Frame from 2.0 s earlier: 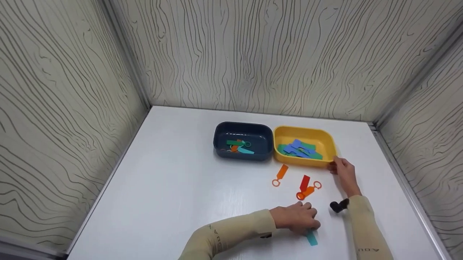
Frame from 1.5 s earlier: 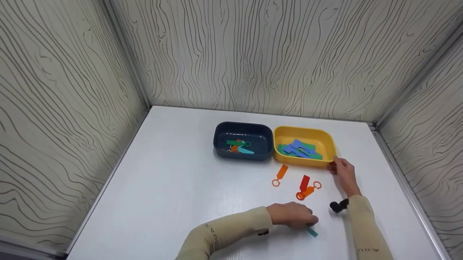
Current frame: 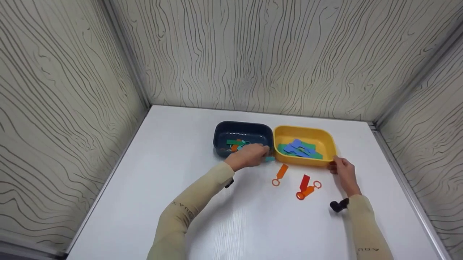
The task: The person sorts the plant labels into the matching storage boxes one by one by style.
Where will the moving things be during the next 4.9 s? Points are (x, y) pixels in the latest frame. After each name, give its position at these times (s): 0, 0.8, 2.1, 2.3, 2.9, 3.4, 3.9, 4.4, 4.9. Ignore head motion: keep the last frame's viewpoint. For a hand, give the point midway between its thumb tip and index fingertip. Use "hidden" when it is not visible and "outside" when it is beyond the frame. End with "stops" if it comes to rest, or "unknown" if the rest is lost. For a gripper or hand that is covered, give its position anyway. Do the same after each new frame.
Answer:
teal plant label: (268, 159) (254, 139) hidden hidden (243, 144) stops
left hand: (271, 164) (256, 144) (260, 142) (265, 147) (283, 163) (299, 183) (308, 201) (308, 207) (308, 205)

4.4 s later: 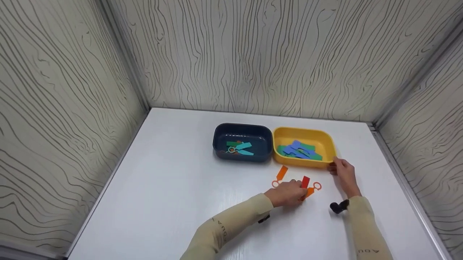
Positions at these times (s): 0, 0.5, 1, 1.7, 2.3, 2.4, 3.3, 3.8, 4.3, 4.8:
red plant label: (305, 184) (306, 185) (310, 181) (292, 167) (256, 146) (251, 144) (230, 144) stops
left hand: (308, 208) (308, 207) (312, 194) (293, 161) (259, 137) (253, 136) (238, 136) (244, 138) (259, 143) (273, 156)

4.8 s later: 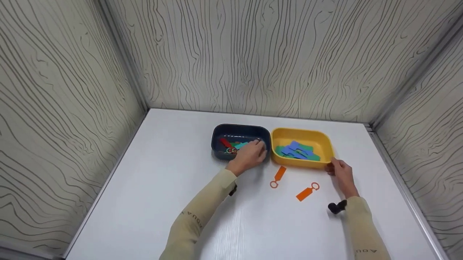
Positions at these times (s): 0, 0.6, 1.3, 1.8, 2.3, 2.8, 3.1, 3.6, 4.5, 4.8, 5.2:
orange plant label: (306, 193) (306, 193) (307, 192) (308, 193) (308, 194) (307, 185) (296, 172) (269, 143) (253, 151) stops
left hand: (271, 157) (294, 176) (310, 198) (304, 197) (305, 195) (305, 192) (295, 178) (271, 153) (254, 147) (257, 148) (266, 153)

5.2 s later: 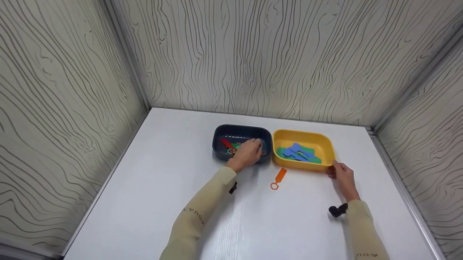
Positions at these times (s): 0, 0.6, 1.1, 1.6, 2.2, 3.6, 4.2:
orange plant label: (280, 176) (280, 176) (280, 176) (284, 174) (287, 180) (268, 144) (259, 152)
left hand: (267, 154) (279, 169) (286, 179) (285, 182) (286, 185) (270, 150) (262, 146)

